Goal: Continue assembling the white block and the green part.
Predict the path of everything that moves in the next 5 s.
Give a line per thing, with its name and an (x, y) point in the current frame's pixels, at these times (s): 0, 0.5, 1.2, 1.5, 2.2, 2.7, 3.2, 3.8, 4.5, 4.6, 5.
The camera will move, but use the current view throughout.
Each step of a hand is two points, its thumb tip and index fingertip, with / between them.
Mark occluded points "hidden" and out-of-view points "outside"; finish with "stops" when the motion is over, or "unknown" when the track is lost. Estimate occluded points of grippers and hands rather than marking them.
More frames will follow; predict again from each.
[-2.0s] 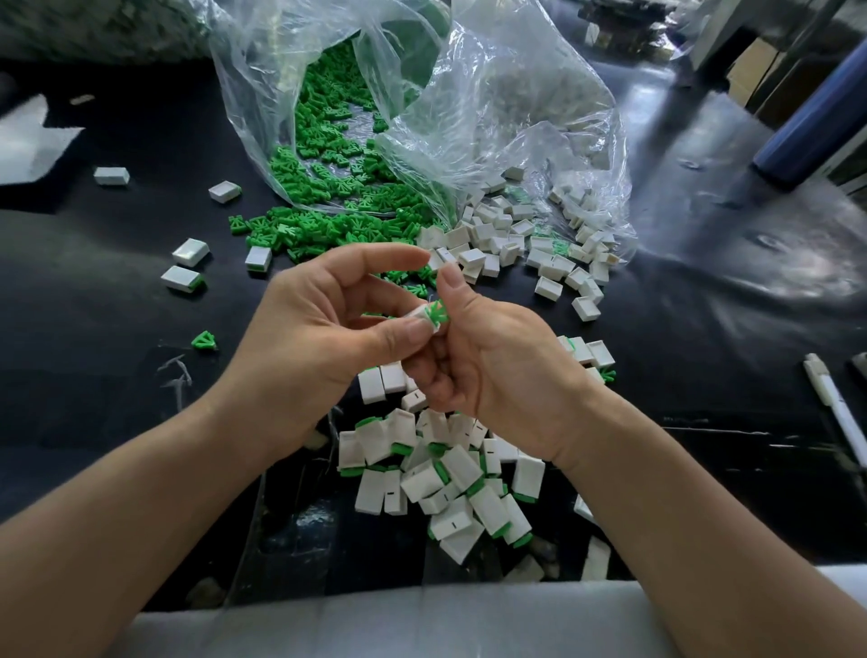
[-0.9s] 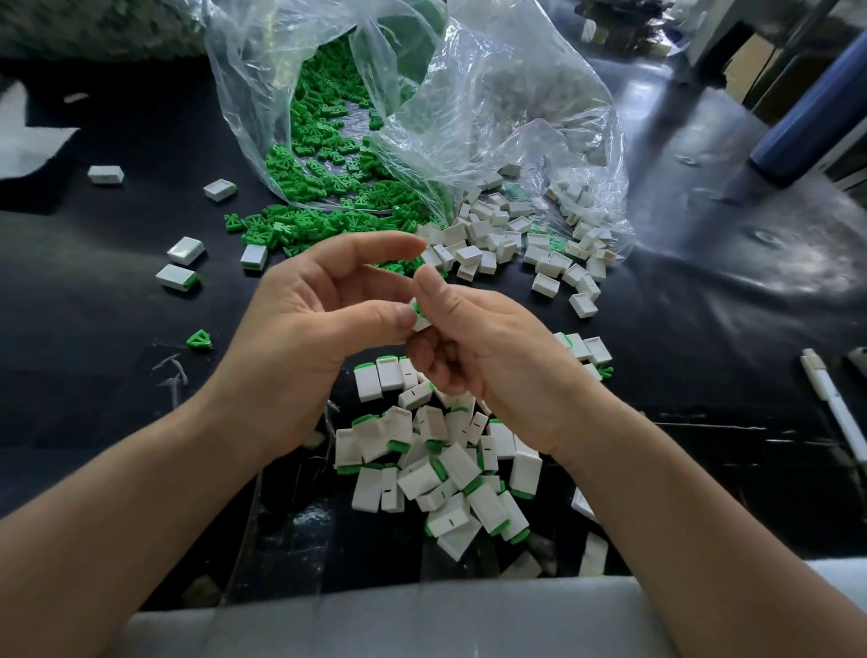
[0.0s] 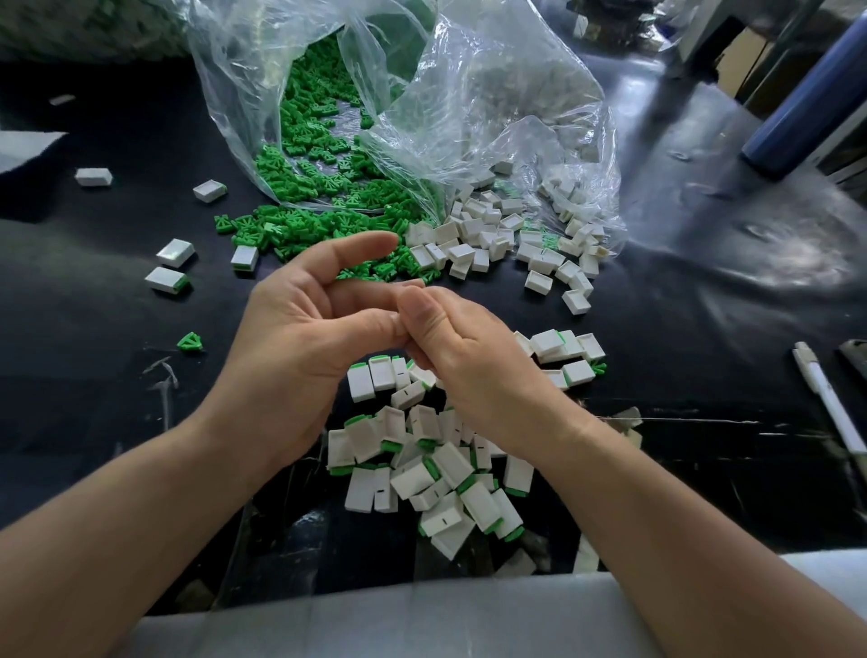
white plastic block: hidden hidden (418, 325) (438, 360) hidden hidden hidden hidden hidden hidden hidden
small green plastic clip: hidden hidden (422, 307) (444, 349) hidden hidden hidden hidden hidden hidden hidden
white plastic block: (538, 282) (538, 282) (538, 282) (541, 276) (545, 267) (490, 271) (397, 319) (380, 287) (388, 301) (393, 303) (403, 308)
left hand: (409, 324)/(408, 244) (401, 329)/(400, 246) (430, 321)/(410, 243) (450, 364)/(448, 281) (369, 313)/(372, 268) (383, 322)/(389, 277) (421, 331)/(419, 313) (387, 297)/(384, 278) (410, 316)/(417, 288) (411, 319)/(422, 288) (422, 323)/(424, 297)
right hand: (392, 280)/(362, 296) (392, 280)/(364, 310) (424, 248)/(400, 358) (452, 232)/(440, 318) (529, 267)/(535, 237) (488, 265)/(479, 247) (398, 301)/(402, 308) (404, 322)/(392, 310) (418, 281)/(416, 274) (420, 277)/(418, 270) (410, 296)/(410, 290)

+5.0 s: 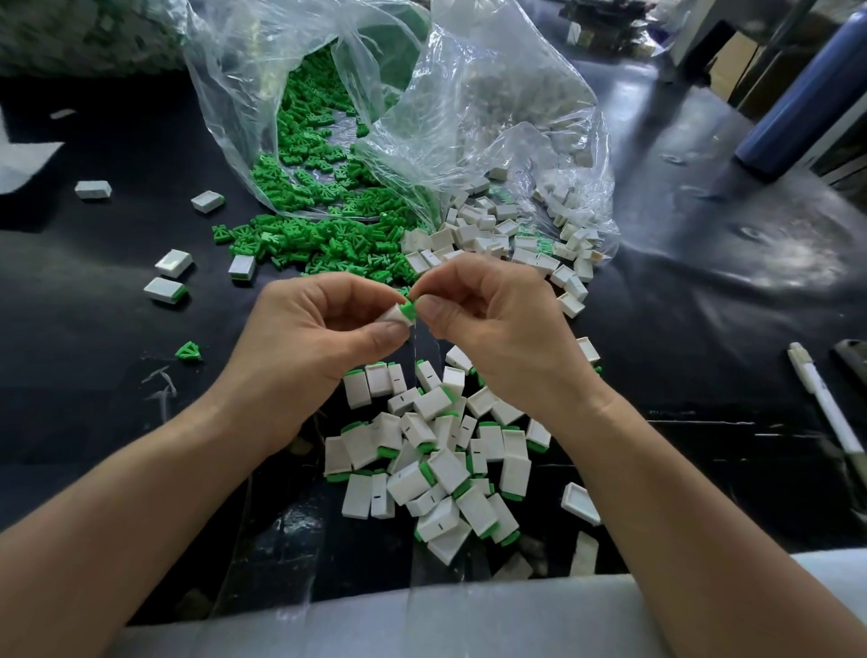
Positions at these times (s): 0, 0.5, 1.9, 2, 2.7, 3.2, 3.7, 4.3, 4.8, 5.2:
white plastic block: (396, 316) (395, 318) (396, 333) (397, 315) (403, 314) (415, 331) hidden hidden hidden (413, 325)
small green plastic clip: (408, 311) (407, 318) (404, 329) (405, 308) (415, 313) hidden hidden hidden (407, 303) (410, 311)
left hand: (416, 330)/(417, 304) (412, 329)/(418, 305) (419, 357)/(420, 284) (418, 336)/(413, 272) (412, 329)/(435, 270) (417, 324)/(433, 256) (416, 335)/(424, 253) (429, 344)/(419, 242) (418, 321)/(392, 207) (408, 317)/(406, 234)
right hand: (405, 303)/(404, 298) (405, 311)/(408, 310) (403, 328)/(438, 359) (397, 302)/(430, 350) (411, 269)/(362, 353) (408, 280)/(369, 366) (392, 283)/(373, 378) (390, 287)/(360, 345) (403, 274)/(384, 350) (399, 279)/(396, 349)

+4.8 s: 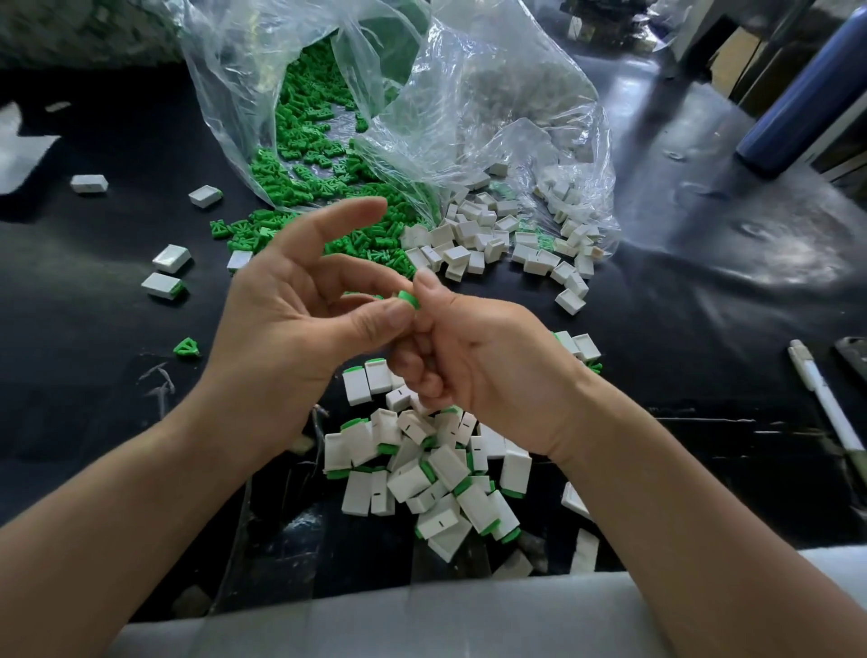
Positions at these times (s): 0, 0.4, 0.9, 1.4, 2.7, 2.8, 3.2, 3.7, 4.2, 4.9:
white plastic block: hidden (415, 320) (408, 338) hidden (409, 322) (412, 326) (414, 346) hidden hidden hidden
small green plastic clip: (408, 298) (411, 307) hidden hidden (416, 303) (416, 306) (421, 327) hidden hidden hidden
white plastic block: hidden (570, 303) (570, 303) (570, 303) (570, 303) (570, 303) (570, 303) (570, 303) (556, 302) (508, 311)
left hand: (420, 316)/(392, 201) (409, 312)/(407, 228) (405, 328)/(416, 250) (397, 325)/(388, 237) (414, 319)/(397, 242) (407, 321)/(396, 246) (426, 339)/(409, 259) (415, 324)/(414, 281) (379, 295)/(376, 269) (385, 302)/(385, 277)
right hand: (404, 269)/(385, 346) (400, 274)/(396, 345) (390, 303)/(379, 355) (388, 290)/(359, 295) (417, 257)/(427, 315) (411, 279)/(418, 300) (414, 299)/(423, 328) (554, 253)/(560, 229) (561, 288)/(545, 247) (505, 282)/(499, 276)

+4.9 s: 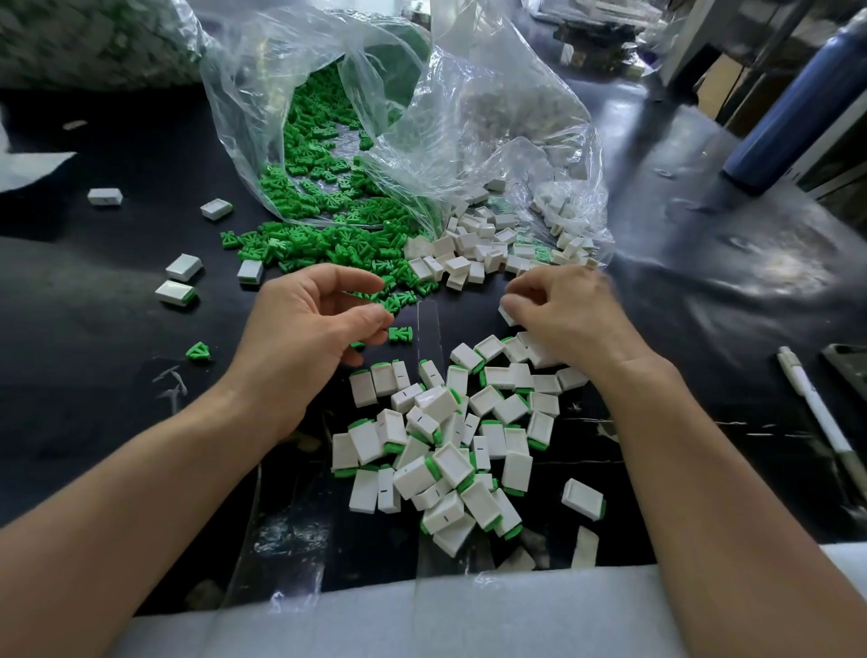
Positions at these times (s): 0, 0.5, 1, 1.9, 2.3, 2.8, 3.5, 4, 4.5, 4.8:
white plastic block: (508, 313) (479, 311) (437, 309) (377, 288) (378, 286) (393, 284) (402, 295) (404, 328) (415, 270) (417, 278)
small green plastic clip: (400, 334) (400, 334) (404, 330) (412, 324) (420, 300) (421, 304) (417, 318) (423, 308) (432, 294) (428, 300)
left hand: (390, 307)/(391, 283) (398, 315)/(403, 285) (422, 333)/(419, 283) (390, 306)/(388, 288) (395, 313)/(406, 290) (408, 317)/(406, 299) (421, 328)/(410, 298) (420, 365)/(419, 290) (421, 313)/(419, 254) (435, 323)/(422, 244)
right hand: (504, 290)/(498, 285) (477, 306)/(477, 295) (425, 304)/(432, 284) (407, 324)/(410, 317) (418, 301)/(419, 294) (421, 301)/(416, 290) (415, 308)/(429, 343) (409, 338)/(435, 355) (446, 252)/(386, 344) (432, 259)/(384, 347)

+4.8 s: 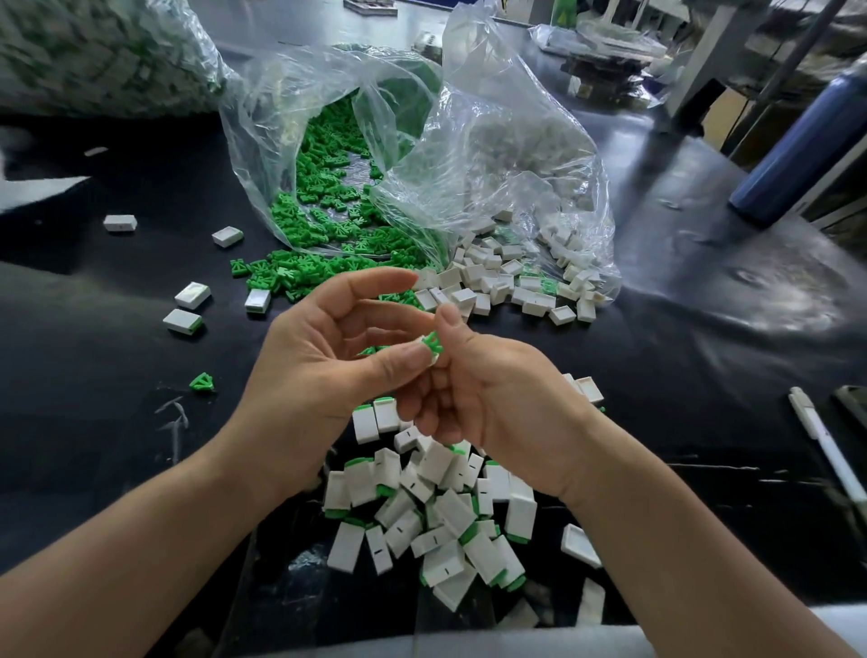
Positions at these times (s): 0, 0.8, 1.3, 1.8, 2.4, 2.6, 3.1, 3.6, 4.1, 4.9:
white plastic block: hidden hidden hidden hidden hidden hidden hidden hidden (466, 315) (399, 346)
left hand: (439, 370)/(428, 287) (421, 352)/(429, 292) (419, 356)/(426, 301) (420, 361)/(418, 305) (415, 364)/(416, 308) (413, 362)/(415, 305) (418, 348)/(411, 298) (441, 367)/(435, 328) (399, 332)/(404, 308) (415, 351)/(404, 315)
right hand: (438, 306)/(387, 390) (430, 314)/(407, 387) (417, 321)/(389, 378) (405, 325)/(374, 331) (404, 329)/(377, 335) (406, 326)/(378, 335) (463, 286)/(422, 390) (459, 310)/(462, 332) (476, 321)/(450, 270) (391, 332)/(404, 334)

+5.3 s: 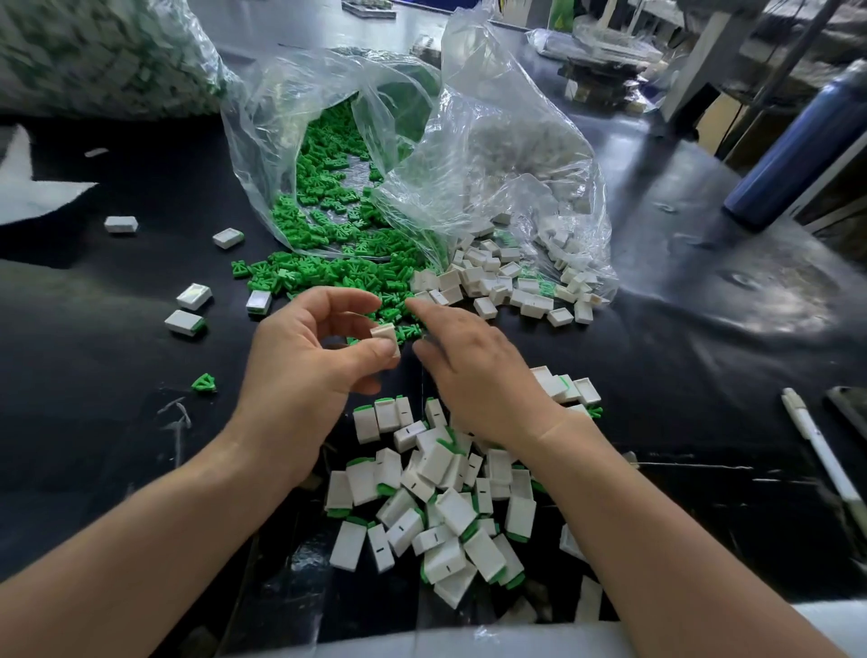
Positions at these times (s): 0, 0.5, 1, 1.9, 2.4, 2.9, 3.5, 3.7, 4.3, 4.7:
white plastic block: (385, 335) (389, 338) (395, 345) (412, 355) (411, 367) (405, 398) (412, 350) (423, 362) stops
small green plastic clip: hidden (434, 355) (437, 335) (421, 349) (420, 364) (416, 398) (428, 342) (439, 355) (433, 355) (432, 354)
left hand: (401, 340)/(388, 303) (404, 345)/(394, 304) (411, 357)/(405, 323) (426, 361)/(416, 323) (424, 381)/(419, 324) (415, 408)/(438, 338) (423, 365)/(426, 299) (436, 377)/(438, 310) (436, 371)/(433, 299) (436, 370)/(441, 299)
right hand: (413, 332)/(398, 284) (433, 346)/(419, 312) (431, 324)/(436, 324) (421, 343)/(416, 338) (418, 359)/(445, 390) (417, 393)/(435, 409) (458, 301)/(422, 373) (440, 307)/(395, 396) (434, 312)/(396, 385) (429, 315)/(371, 384)

